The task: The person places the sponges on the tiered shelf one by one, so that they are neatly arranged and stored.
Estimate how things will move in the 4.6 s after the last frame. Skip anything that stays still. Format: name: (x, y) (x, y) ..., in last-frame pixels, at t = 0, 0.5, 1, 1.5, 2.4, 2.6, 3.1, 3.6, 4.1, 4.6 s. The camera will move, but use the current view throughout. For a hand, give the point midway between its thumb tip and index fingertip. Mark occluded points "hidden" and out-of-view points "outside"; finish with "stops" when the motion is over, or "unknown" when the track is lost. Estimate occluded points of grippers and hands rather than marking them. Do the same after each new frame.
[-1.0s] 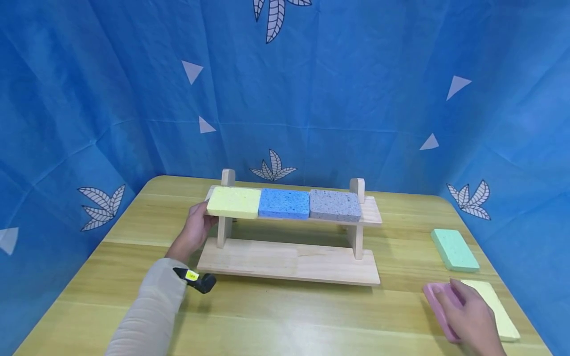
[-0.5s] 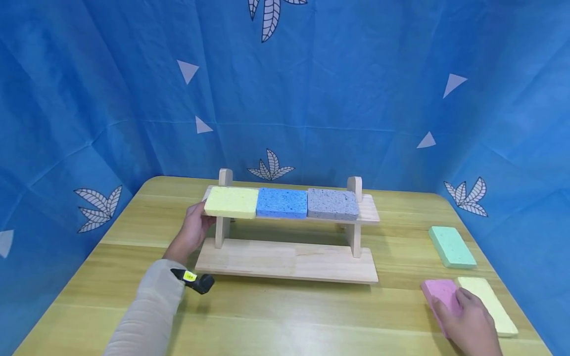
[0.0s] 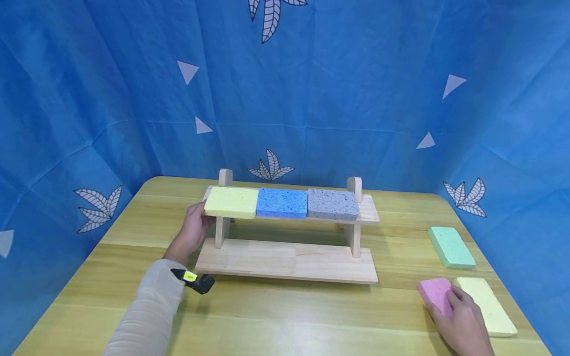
pink sponge: (442, 303) (437, 298) (426, 288) (401, 272) (341, 272) (331, 271) (310, 267) (291, 266) (268, 266) (246, 264)
right hand: (439, 295) (435, 293) (426, 282) (398, 268) (340, 273) (328, 272) (307, 269) (287, 269) (263, 268) (244, 265)

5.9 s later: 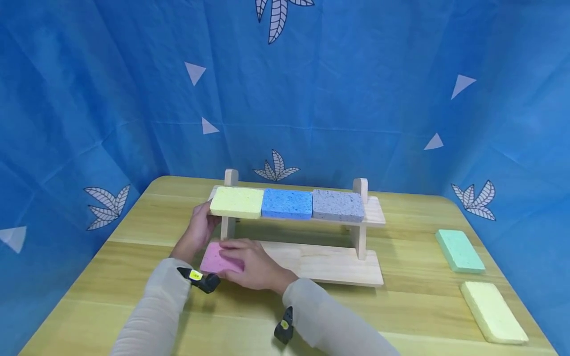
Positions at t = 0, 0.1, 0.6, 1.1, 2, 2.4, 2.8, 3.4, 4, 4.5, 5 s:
right hand: (223, 261) (223, 261) (223, 261) (235, 251) (292, 248) (325, 248) (364, 245) (414, 237) (462, 240) (463, 255) (461, 257)

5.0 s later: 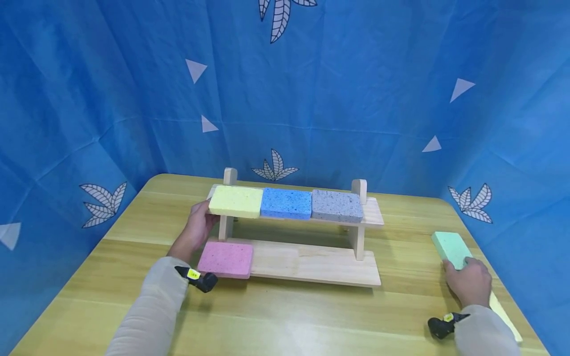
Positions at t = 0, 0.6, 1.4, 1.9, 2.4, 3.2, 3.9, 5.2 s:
green sponge: (455, 252) (449, 254) (435, 257) (421, 254) (406, 254) (379, 255) (329, 262) (279, 261)
right hand: (457, 259) (450, 262) (438, 266) (428, 261) (416, 263) (393, 264) (344, 268) (293, 265)

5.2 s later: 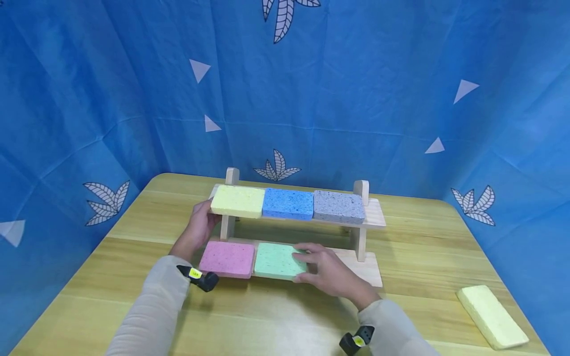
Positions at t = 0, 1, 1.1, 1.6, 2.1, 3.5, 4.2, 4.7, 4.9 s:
pale yellow sponge: (493, 316) (493, 316) (493, 316) (493, 316) (493, 316) (493, 317) (492, 316) (487, 312) (479, 305)
right hand: (295, 265) (297, 263) (301, 263) (329, 263) (356, 264) (484, 291) (494, 308) (485, 306) (479, 300)

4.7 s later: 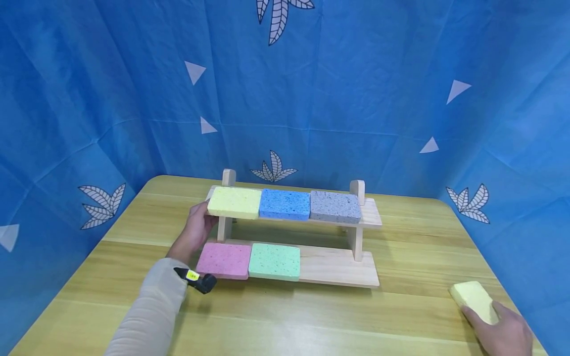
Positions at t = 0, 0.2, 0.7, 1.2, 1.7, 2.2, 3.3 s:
pale yellow sponge: (482, 309) (474, 302) (444, 282) (405, 271) (378, 268) (376, 268) (330, 263)
right hand: (480, 303) (474, 297) (444, 280) (406, 271) (379, 267) (375, 268) (330, 262)

